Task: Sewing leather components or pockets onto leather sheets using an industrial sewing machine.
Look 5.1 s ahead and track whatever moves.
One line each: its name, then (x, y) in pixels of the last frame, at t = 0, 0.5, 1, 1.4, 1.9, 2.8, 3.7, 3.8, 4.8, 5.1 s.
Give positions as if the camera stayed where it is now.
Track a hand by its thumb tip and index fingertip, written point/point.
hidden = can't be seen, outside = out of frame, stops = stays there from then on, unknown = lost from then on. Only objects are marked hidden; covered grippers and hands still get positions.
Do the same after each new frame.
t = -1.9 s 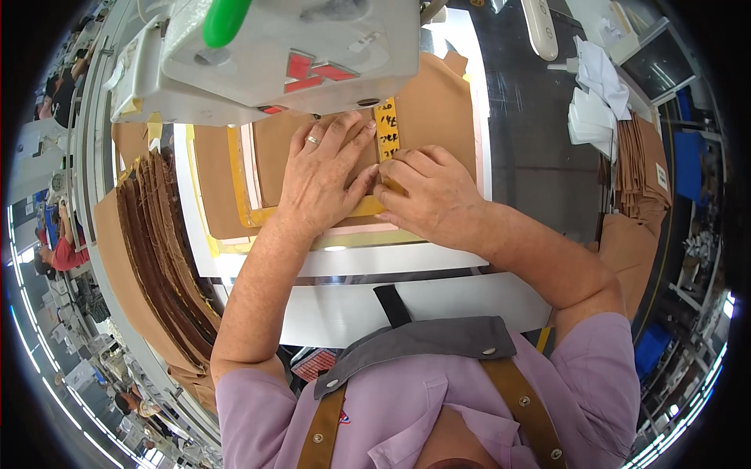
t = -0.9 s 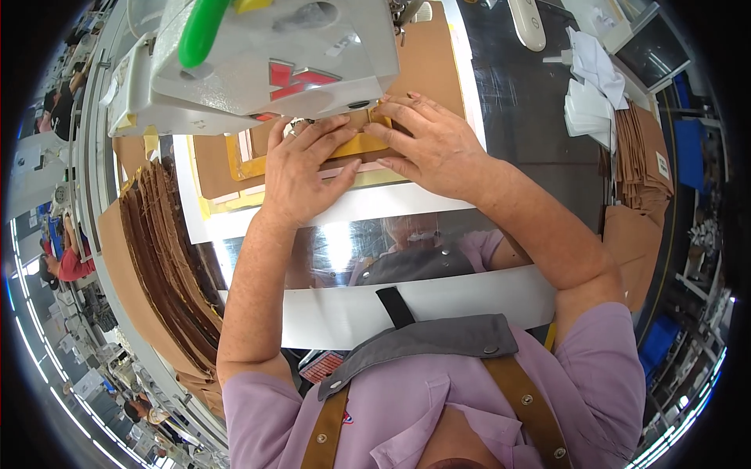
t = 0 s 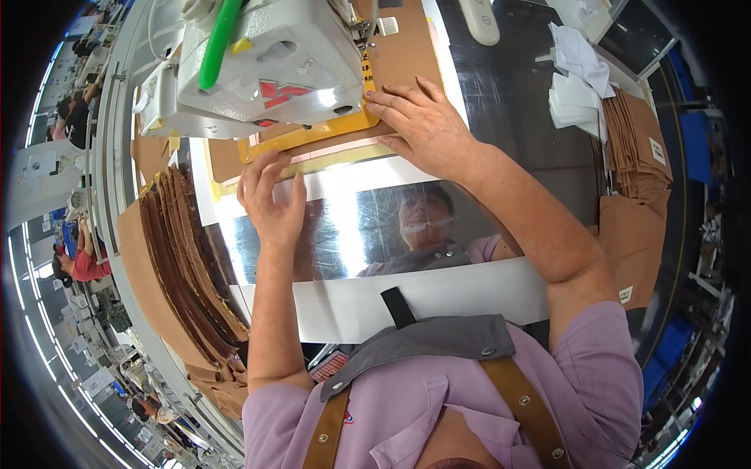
brown panel with sewn labeled pocket: (387, 70) (334, 89) (334, 89) (395, 73) (416, 186) (422, 180) (620, 246) (628, 258) (621, 251) (621, 251)
thin white backing piece: hidden hidden hidden hidden hidden hidden hidden hidden (569, 103) (541, 92)
left hand: (300, 178)/(287, 162) (281, 235)/(267, 224) (275, 183)/(248, 169) (308, 134)/(293, 126) (317, 262)/(294, 250) (343, 274)/(326, 241) (515, 308)/(536, 304) (546, 318)/(564, 309) (346, 313)/(339, 302) (353, 297)/(352, 285)
right hand: (381, 138)/(372, 106) (416, 106)/(433, 67) (469, 98)/(493, 68) (490, 97)/(496, 76) (536, 207)/(550, 179) (528, 198)/(557, 188) (680, 275)/(683, 267) (674, 290)/(681, 286) (595, 115)/(599, 113) (545, 85)/(551, 83)

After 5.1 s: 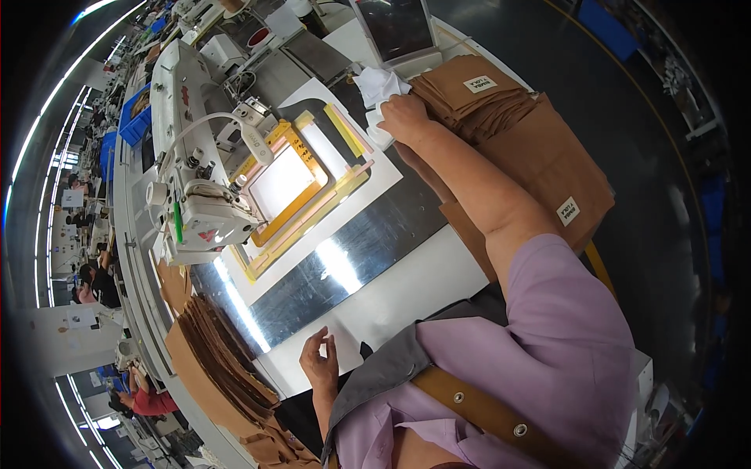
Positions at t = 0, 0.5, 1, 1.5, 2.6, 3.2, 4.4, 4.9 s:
thin white backing piece: (379, 129) (376, 129) (307, 224) (287, 236) (273, 235) (271, 244) stops
plain brown panel: (202, 385) (202, 385) (202, 385) (202, 385) (202, 385) (202, 385) (282, 297) (303, 293)
left hand: (330, 338)/(325, 330) (321, 325)/(318, 319) (297, 239)/(301, 239) (312, 262)/(294, 246) (314, 238)/(287, 223) (267, 277)/(247, 273) (329, 318)/(326, 312) (278, 302)/(247, 294)
right hand: (380, 121)/(385, 115) (378, 120)/(383, 120) (317, 245)/(309, 229) (320, 243)/(315, 211) (315, 228)/(318, 193) (339, 189)/(356, 153) (354, 210)/(350, 191) (327, 254)/(312, 233)

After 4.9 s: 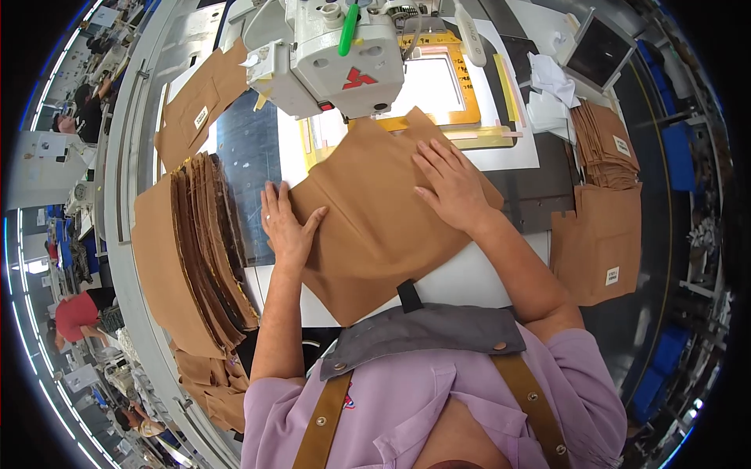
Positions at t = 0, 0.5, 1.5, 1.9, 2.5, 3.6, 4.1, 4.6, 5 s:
plain brown panel: (378, 217) (429, 232) (423, 161) (417, 113) (426, 100) (415, 92) stops
left hand: (320, 209)/(287, 181) (363, 195)/(360, 189) (304, 129)/(298, 121) (277, 148)/(271, 138) (337, 163)/(317, 135) (355, 177)/(329, 144) (347, 176)/(327, 145) (337, 176)/(322, 144) (336, 177)/(318, 147)
right hand: (422, 189)/(423, 158) (441, 165)/(446, 140) (465, 75)/(473, 78) (454, 28)/(458, 30) (486, 131)/(496, 104) (502, 148)/(512, 123) (497, 148)/(504, 125) stops

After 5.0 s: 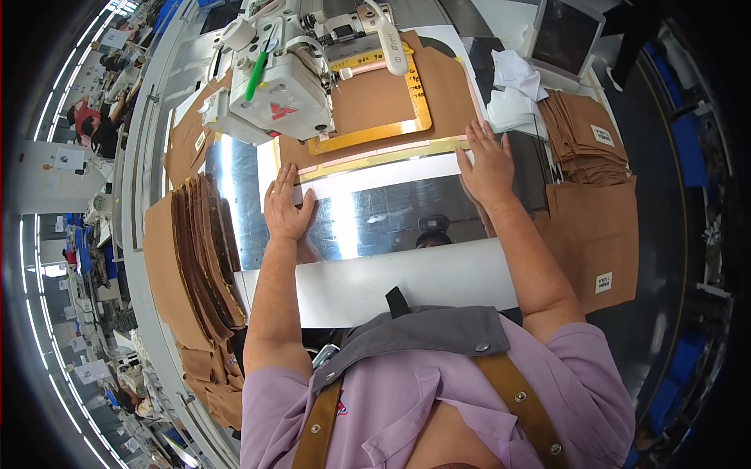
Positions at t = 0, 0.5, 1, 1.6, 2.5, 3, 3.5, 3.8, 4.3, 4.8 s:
brown pocket piece with white label: (589, 125) (589, 125) (589, 125) (589, 125) (584, 126) (430, 179) (409, 200) (402, 156) (374, 126) (371, 116)
left hand: (309, 192)/(292, 166) (307, 190)/(292, 165) (298, 191)/(287, 170) (297, 194)/(290, 175) (305, 194)/(300, 177) (391, 171)/(393, 163) (361, 168)/(363, 169) (321, 158)/(320, 158) (325, 106)/(314, 97) (323, 99)/(318, 96)
right hand: (460, 150)/(469, 127) (460, 149)/(468, 127) (463, 149)/(471, 131) (560, 115)/(568, 121) (579, 120)/(584, 128) (397, 206)/(404, 199) (395, 166)/(398, 161) (390, 125)/(396, 120) (365, 87)/(365, 89) (402, 74)/(406, 72)

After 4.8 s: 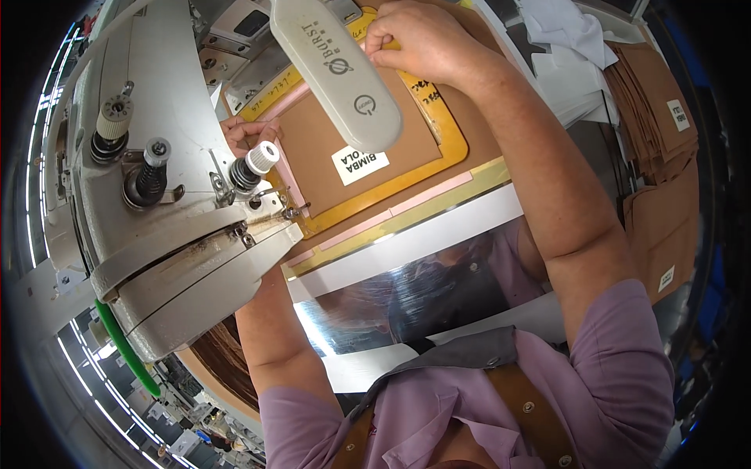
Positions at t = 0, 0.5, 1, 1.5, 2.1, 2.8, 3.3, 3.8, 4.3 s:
brown pocket piece with white label: (352, 141) (355, 138) (358, 142) (363, 148) (358, 144) (353, 144) (367, 138) (365, 125) (364, 129)
left hand: (275, 129)/(267, 128) (274, 132)/(263, 129) (275, 124)/(263, 126) (291, 148)/(274, 125) (285, 146)/(271, 126) (280, 152)/(266, 124) (269, 158)/(251, 140) (312, 223)/(302, 211) (358, 217)/(329, 196)
right hand: (373, 57)/(378, 51) (378, 52)/(391, 48) (381, 47)/(386, 45) (378, 42)/(380, 42) (383, 44)/(384, 42) (364, 46)/(359, 32) (323, 169)/(295, 137) (305, 157)/(315, 129) (312, 162)/(311, 125)

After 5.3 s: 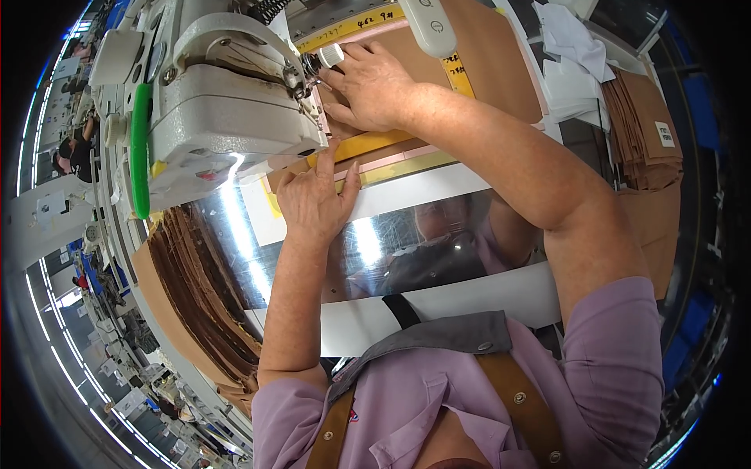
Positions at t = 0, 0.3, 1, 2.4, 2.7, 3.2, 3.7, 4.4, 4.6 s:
brown pocket piece with white label: (385, 84) (388, 83) (389, 81) (375, 83) (380, 85) (380, 78) (381, 79) (390, 110) (395, 121)
left hand: (354, 165)/(333, 141) (356, 165)/(336, 140) (369, 164)/(345, 134) (363, 167)/(342, 134) (365, 166)/(343, 134) (366, 157)/(343, 128) (365, 162)/(344, 132) (369, 205)/(348, 171) (377, 218)/(351, 183)
right hand: (330, 106)/(324, 65) (329, 111)/(324, 69) (337, 113)/(327, 68) (335, 114)/(316, 66) (337, 115)/(319, 66) (330, 111)/(326, 65) (331, 112)/(328, 67) (345, 130)/(332, 96) (355, 139)/(338, 105)

